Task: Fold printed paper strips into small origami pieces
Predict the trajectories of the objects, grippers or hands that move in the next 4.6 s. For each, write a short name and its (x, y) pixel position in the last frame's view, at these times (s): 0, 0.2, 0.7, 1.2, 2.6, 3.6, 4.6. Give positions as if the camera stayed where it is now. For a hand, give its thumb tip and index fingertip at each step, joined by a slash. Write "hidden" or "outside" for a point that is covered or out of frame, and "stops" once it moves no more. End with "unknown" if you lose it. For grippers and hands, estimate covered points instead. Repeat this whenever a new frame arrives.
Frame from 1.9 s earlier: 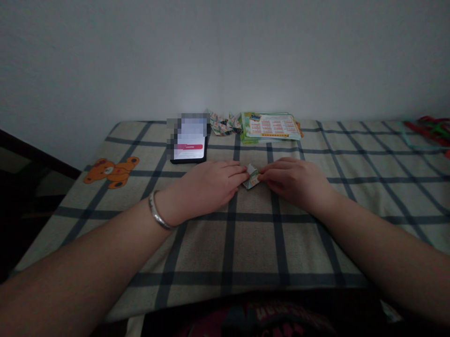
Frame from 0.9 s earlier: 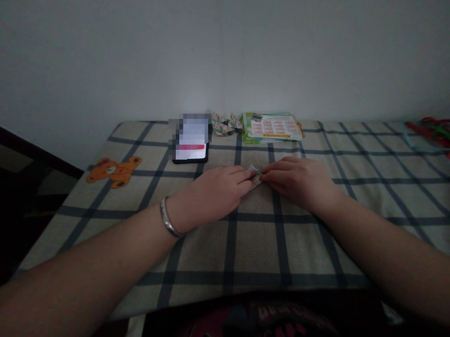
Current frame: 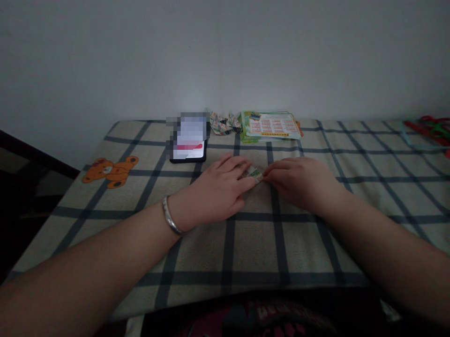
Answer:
folded printed paper piece: (254, 174) (253, 175) (252, 176) (250, 173) (250, 176) (244, 176) (246, 178)
left hand: (243, 195)/(253, 183) (240, 194)/(251, 184) (238, 193)/(249, 185) (239, 195)/(251, 183) (234, 192)/(240, 180) (230, 184)/(230, 181) (235, 180)/(231, 182)
right hand: (273, 179)/(266, 180) (267, 181)/(261, 180) (262, 180)/(256, 174) (259, 179)/(252, 168) (270, 180)/(269, 177) (255, 186)/(254, 185) (256, 181)/(255, 182)

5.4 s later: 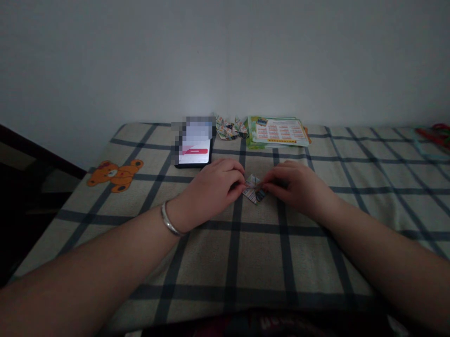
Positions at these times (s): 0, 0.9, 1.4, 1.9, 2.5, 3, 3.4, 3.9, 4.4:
left hand: (243, 186)/(243, 187) (247, 191)/(246, 192) (249, 192)/(253, 191) (248, 194)/(254, 190) (251, 192)/(246, 193) (249, 193)/(255, 191) (249, 192)/(256, 190) (249, 192)/(252, 192) (246, 196)/(254, 192)
right hand: (265, 185)/(264, 188) (271, 190)/(277, 195) (268, 189)/(267, 195) (266, 186)/(265, 188) (268, 190)/(262, 186) (268, 187)/(263, 186) (269, 188)/(265, 185) (274, 190)/(266, 192) (272, 187)/(263, 189)

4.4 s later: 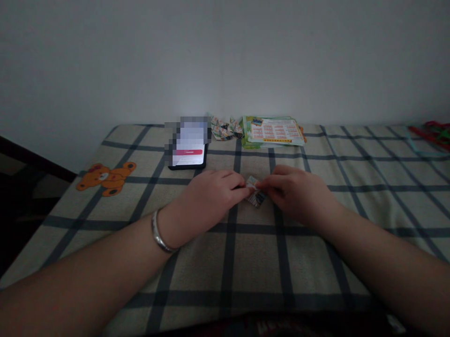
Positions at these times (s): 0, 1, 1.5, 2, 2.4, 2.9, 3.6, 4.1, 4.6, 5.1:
left hand: (241, 197)/(249, 193) (239, 199)/(248, 195) (237, 200)/(246, 195) (232, 196)/(245, 193) (231, 198)/(242, 195) (228, 194)/(241, 195) (239, 191)/(242, 192) (244, 190)/(252, 172) (248, 192)/(252, 184) (243, 181)/(245, 184)
right hand: (267, 187)/(258, 189) (268, 194)/(259, 193) (267, 193)/(265, 195) (275, 193)/(270, 194) (280, 193)/(270, 194) (281, 193)/(271, 196) (265, 188)/(263, 186) (267, 186)/(263, 179) (261, 188)/(258, 186) (265, 188)/(265, 186)

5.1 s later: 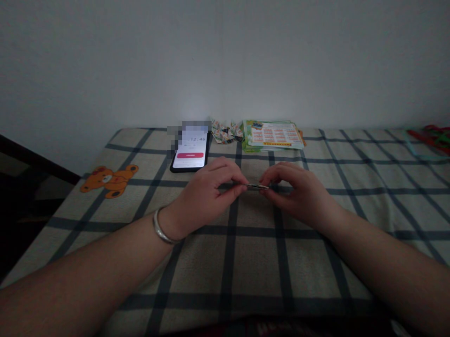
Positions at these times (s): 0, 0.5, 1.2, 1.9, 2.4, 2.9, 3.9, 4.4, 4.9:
folded printed paper piece: (257, 187) (256, 189) (254, 189) (251, 193) (251, 196) (252, 196) (251, 190) stops
left hand: (243, 184)/(246, 187) (242, 188)/(243, 190) (239, 184)/(242, 187) (237, 185)/(242, 184) (240, 195)/(246, 191) (244, 204)/(241, 201) (245, 196)/(239, 198) (241, 196)/(238, 196) (234, 192)/(236, 194)
right hand: (265, 191)/(264, 189) (267, 196)/(263, 193) (263, 201)/(259, 193) (261, 202)/(259, 202) (262, 204)/(260, 205) (263, 205)/(264, 206) (258, 190)/(266, 197) stops

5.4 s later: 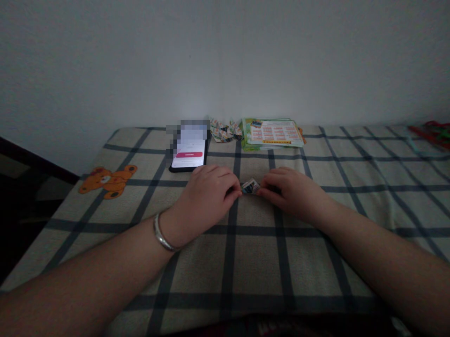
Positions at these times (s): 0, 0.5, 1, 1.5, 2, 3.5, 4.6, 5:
left hand: (238, 192)/(236, 192) (238, 192)/(236, 195) (240, 191)/(235, 193) (238, 190)/(237, 188) (243, 194)/(242, 195) (239, 201)/(248, 198) (229, 202)/(239, 198) (230, 201)/(241, 199)
right hand: (257, 190)/(265, 195) (257, 190)/(266, 195) (258, 188)/(269, 195) (258, 189)/(260, 190) (259, 192)/(256, 193) (261, 196)/(255, 198) (275, 196)/(264, 197) (276, 195)/(265, 196)

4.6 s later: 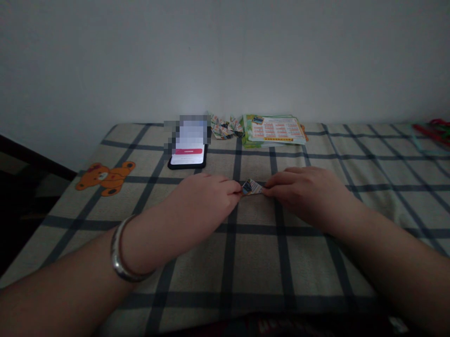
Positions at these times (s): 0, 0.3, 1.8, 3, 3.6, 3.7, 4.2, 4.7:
folded printed paper piece: (252, 188) (252, 187) (251, 188) (253, 181) stops
left hand: (229, 200)/(240, 196) (230, 199)/(242, 197) (241, 197)/(243, 192) (246, 180)/(250, 180) (245, 180)/(248, 178) (249, 185)/(252, 175) (249, 190)/(257, 170) (253, 188)/(257, 171)
right hand: (276, 194)/(265, 195) (278, 193)/(266, 194) (258, 193)/(256, 190) (261, 188)/(258, 189) (260, 186)/(266, 190) (258, 188)/(264, 187) (258, 189)/(261, 183) (262, 185)/(261, 177)

